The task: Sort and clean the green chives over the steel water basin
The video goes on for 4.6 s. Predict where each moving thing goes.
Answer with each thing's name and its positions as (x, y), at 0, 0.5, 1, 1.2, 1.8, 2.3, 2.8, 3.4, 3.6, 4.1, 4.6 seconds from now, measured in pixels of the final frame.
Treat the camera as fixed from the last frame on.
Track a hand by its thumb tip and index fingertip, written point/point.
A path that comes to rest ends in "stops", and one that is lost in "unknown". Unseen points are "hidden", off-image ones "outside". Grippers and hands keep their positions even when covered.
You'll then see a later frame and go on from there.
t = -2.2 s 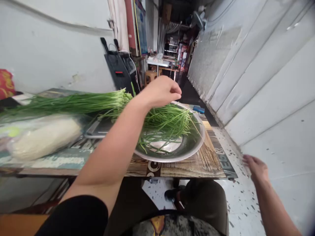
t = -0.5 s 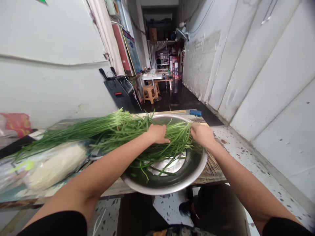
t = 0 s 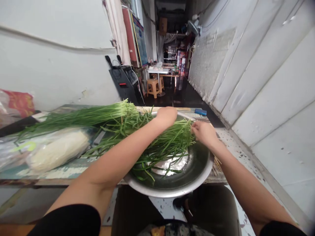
left hand: (175, 120)/(173, 118) (179, 122)/(180, 123) (180, 120)/(181, 117) (181, 122)/(183, 119) (181, 123)/(183, 119) (180, 123)/(183, 119) (181, 123)/(183, 119) (183, 120)/(184, 120) (184, 127)/(184, 127) (183, 120)/(185, 118) (183, 121)/(185, 118)

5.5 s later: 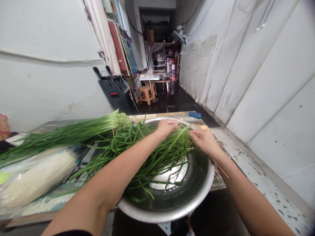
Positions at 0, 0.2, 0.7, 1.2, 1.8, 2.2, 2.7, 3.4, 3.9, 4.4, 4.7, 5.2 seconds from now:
left hand: (179, 127)/(179, 124) (179, 127)/(179, 124) (181, 129)/(181, 125) (177, 128)/(176, 128) (179, 124)/(179, 126) (179, 125)/(180, 124) (178, 126)/(180, 124) (179, 126)/(180, 123) (177, 124)/(180, 123) (177, 130)/(180, 124) (176, 130)/(173, 131) (177, 126)/(178, 125)

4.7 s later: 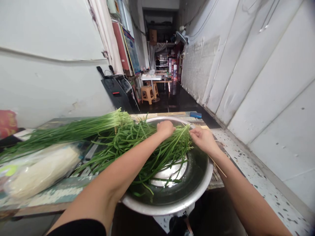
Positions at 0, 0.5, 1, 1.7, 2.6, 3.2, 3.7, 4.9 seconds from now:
left hand: (176, 129)/(174, 130) (178, 125)/(178, 124) (178, 120)/(177, 122) (173, 104)/(174, 102) (180, 121)/(180, 120) (181, 121)/(180, 121) (184, 127)/(187, 125) (181, 123)/(181, 123)

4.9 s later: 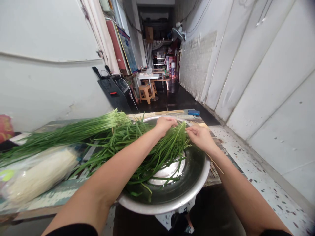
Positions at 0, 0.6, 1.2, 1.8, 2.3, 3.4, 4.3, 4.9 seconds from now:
left hand: (177, 122)/(177, 121) (177, 123)/(176, 121) (177, 123)/(176, 121) (176, 123)/(176, 121) (179, 126)/(182, 124) (176, 124)/(178, 121) (177, 124)/(178, 120) (172, 117)/(174, 115)

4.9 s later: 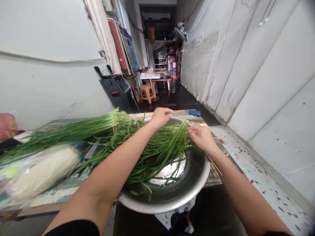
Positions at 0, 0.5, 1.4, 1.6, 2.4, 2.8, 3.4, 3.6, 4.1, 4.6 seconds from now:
left hand: (172, 117)/(175, 115) (171, 120)/(172, 122) (179, 122)/(178, 121) (178, 122)/(178, 121) (178, 123)/(177, 121) (178, 124)/(177, 120) (177, 123)/(178, 121) (178, 124)/(179, 121) (172, 126)/(172, 127) (174, 129)/(173, 129)

